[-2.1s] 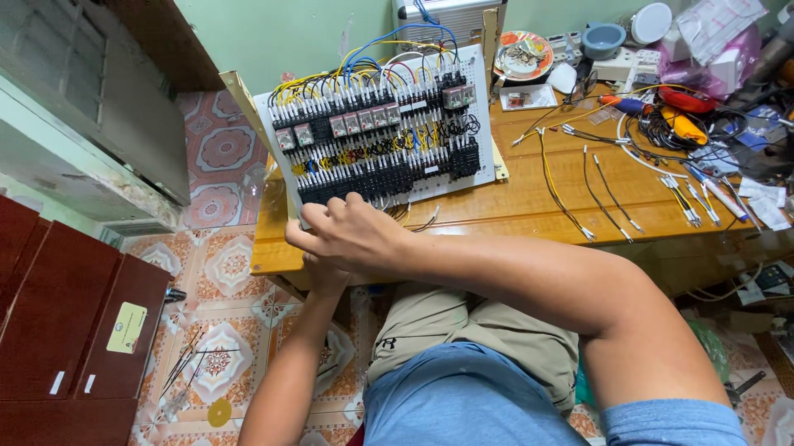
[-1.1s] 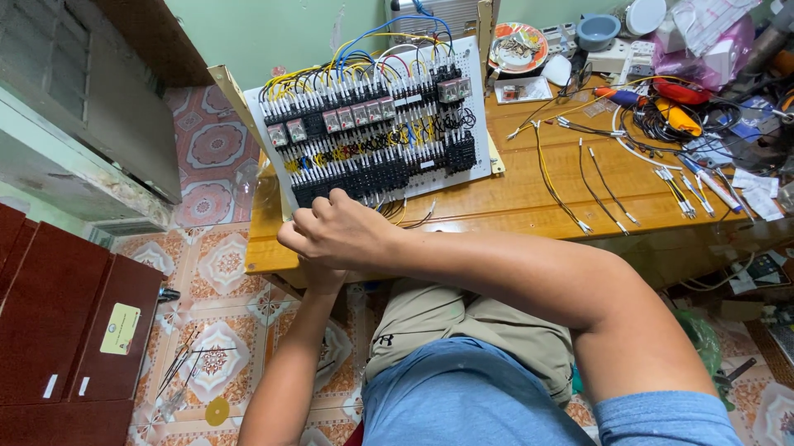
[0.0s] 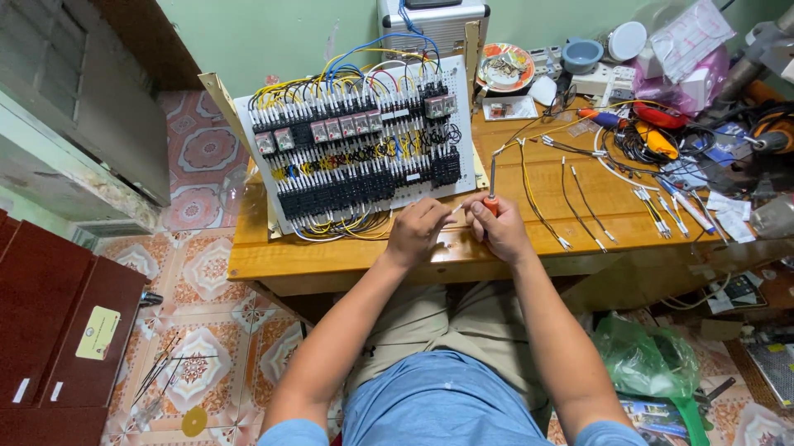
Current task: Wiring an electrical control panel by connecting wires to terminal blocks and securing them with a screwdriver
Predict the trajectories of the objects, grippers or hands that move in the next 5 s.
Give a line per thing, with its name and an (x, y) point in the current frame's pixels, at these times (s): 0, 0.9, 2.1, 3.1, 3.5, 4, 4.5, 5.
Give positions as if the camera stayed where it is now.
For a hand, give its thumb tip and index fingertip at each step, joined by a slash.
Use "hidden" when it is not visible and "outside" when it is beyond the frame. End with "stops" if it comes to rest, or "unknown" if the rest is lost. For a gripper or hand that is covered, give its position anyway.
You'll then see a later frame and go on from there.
left hand: (454, 215)/(449, 214) (452, 210)/(452, 210) (458, 218)/(451, 216) (448, 208)/(448, 208) (449, 207)/(447, 208) (451, 210)/(449, 210) (444, 202)/(441, 203) (444, 201)/(441, 203)

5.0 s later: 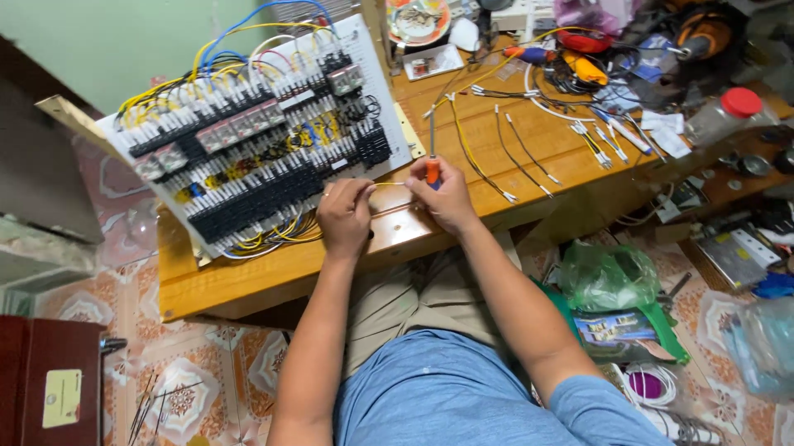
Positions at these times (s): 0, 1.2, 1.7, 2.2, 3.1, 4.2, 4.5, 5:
orange and blue screwdriver: (432, 165) (660, 143) (640, 145) (640, 150) (476, 213) (273, 236) (260, 236) (255, 235)
short yellow wire: (388, 183) (623, 133) (611, 138) (611, 137) hidden hidden hidden hidden
left hand: (375, 184)/(373, 186) (385, 181)/(371, 161) (383, 180)/(374, 168) (383, 181)/(377, 174) (332, 247)/(328, 237) (285, 237)/(275, 236) (281, 236)/(272, 237) (275, 237)/(274, 239)
right hand: (406, 181)/(413, 169) (631, 146)/(635, 140) (625, 151)/(624, 146) (625, 148)/(632, 150) (483, 225)/(490, 208) (277, 239)/(278, 237) (268, 243)/(267, 242) (266, 245)/(263, 244)

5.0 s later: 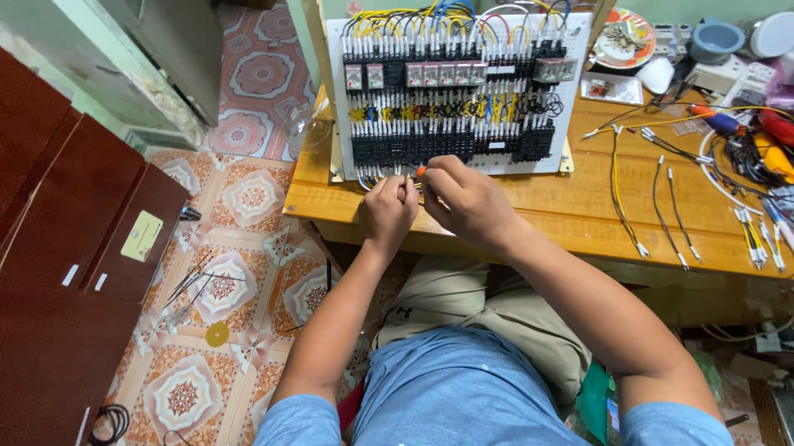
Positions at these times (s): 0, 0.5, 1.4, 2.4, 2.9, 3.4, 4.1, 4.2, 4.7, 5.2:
orange and blue screwdriver: (422, 172) hidden hidden hidden hidden hidden hidden hidden hidden (437, 155)
left hand: (408, 183)/(406, 185) (401, 193)/(398, 201) (387, 215)/(383, 224) (380, 227)/(377, 234) (380, 227)/(377, 234) (384, 224)/(381, 230) (385, 221)/(383, 226) (386, 219)/(383, 224) (417, 181)/(413, 185) (422, 183)/(420, 186)
right hand: (425, 186)/(427, 183) (402, 205)/(400, 196) (400, 205)/(397, 205) (415, 187)/(410, 181) (409, 184)/(404, 174) (408, 191)/(406, 177) (415, 199)/(405, 184) (413, 197)/(404, 184) (412, 195)/(404, 189) (450, 175)/(465, 155)

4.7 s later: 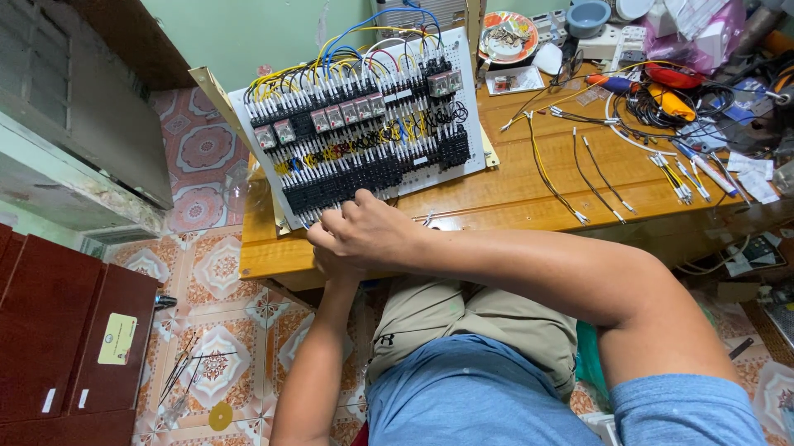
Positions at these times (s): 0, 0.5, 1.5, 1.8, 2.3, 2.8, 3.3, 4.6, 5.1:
orange and blue screwdriver: hidden (344, 196) (477, 194) (471, 199) (463, 209) (465, 203) stops
yellow wire with white ends: hidden hidden (412, 217) (419, 224) (427, 221) (431, 220) (430, 221) (418, 222) (412, 217)
left hand: (353, 218)/(351, 222) (358, 218)/(357, 221) (403, 209)/(407, 192) (410, 213)/(414, 203) (408, 201)/(406, 200) (422, 205)/(419, 205) (416, 209)/(419, 205) (396, 203)/(392, 202) (418, 214)/(414, 207)
right hand: (341, 236)/(331, 232) (363, 211)/(370, 189) (457, 209)/(459, 202) (454, 220)/(451, 196) (445, 241)/(441, 217) (446, 229)/(448, 206) stops

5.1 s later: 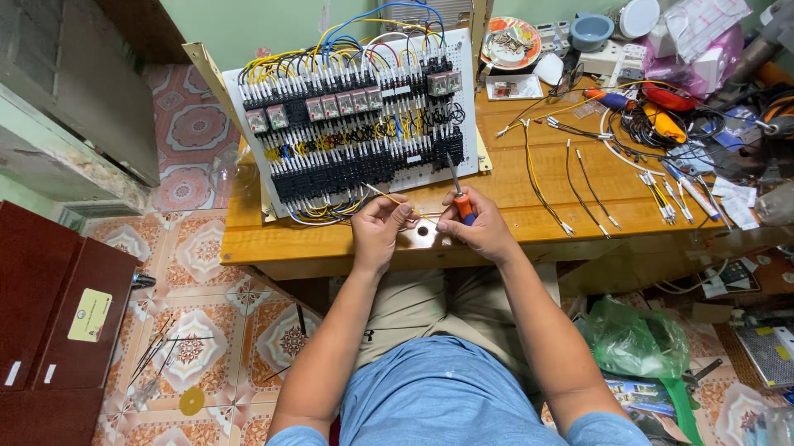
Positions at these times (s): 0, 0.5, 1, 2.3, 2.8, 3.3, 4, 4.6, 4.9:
orange and blue screwdriver: (462, 201) (458, 201) (458, 203) (456, 202) (456, 201) (454, 201) (633, 177) (656, 191) (652, 192)
yellow wire with white ends: (403, 207) (409, 212) (412, 210) (402, 213) (402, 209) (399, 206) (579, 152) (619, 174) (612, 178)
black wire with white ends: hidden hidden hidden (403, 228) hidden hidden (440, 203) (458, 196) (458, 195)
left hand: (410, 204)/(406, 197) (408, 201)/(405, 198) (424, 214)/(419, 208) (381, 195)/(385, 198) (404, 205)/(401, 205) (412, 209)/(410, 213) (423, 220)/(418, 211) stops
right hand: (438, 227)/(444, 203) (435, 228)/(442, 205) (436, 229)/(442, 204) (434, 231)/(439, 205) (433, 229)/(438, 202) (433, 231)/(436, 203) (592, 191)/(613, 173) (633, 210)/(644, 192) (623, 214)/(634, 196)

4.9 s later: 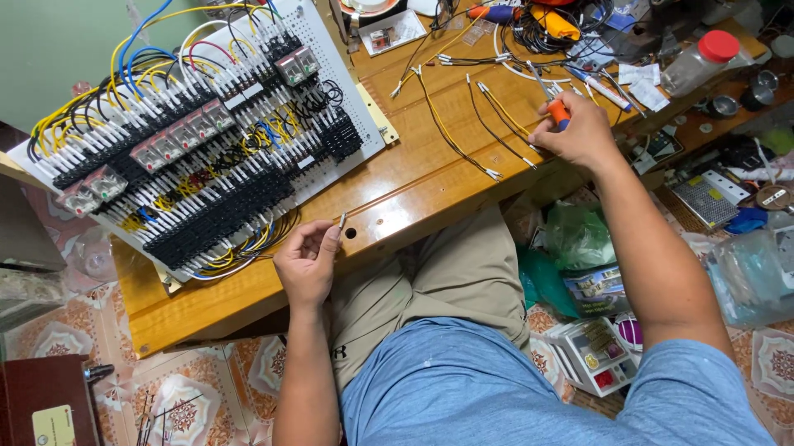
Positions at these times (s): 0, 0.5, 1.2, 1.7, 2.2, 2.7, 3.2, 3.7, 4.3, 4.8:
orange and blue screwdriver: (557, 109) (552, 109) (538, 110) (553, 112) (531, 131) (423, 193) (239, 260) hidden hidden hidden
yellow wire with white ends: (510, 118) (509, 116) (503, 116) (502, 137) stops
black wire with white ends: (325, 237) (326, 236) (324, 242) (323, 248) (285, 272) (302, 257) stops
black wire with white ends: (504, 120) (504, 119) (499, 117) (500, 139) stops
left hand: (337, 228)/(330, 222) (337, 227)/(333, 223) (335, 228)/(333, 223) (335, 229)/(332, 225) (344, 238)/(342, 235) (284, 274)/(267, 264) (234, 256)/(225, 258) (223, 257)/(218, 257) (211, 263)/(213, 271) (212, 265)/(218, 286)
right hand: (538, 140)/(542, 118) (533, 137)/(540, 116) (527, 137)/(531, 118) (541, 137)/(543, 118) (532, 146)/(528, 120) (433, 199)/(439, 180) (249, 264)/(247, 262) (220, 282)/(222, 279) (209, 327)/(169, 330) (205, 315)/(188, 315)

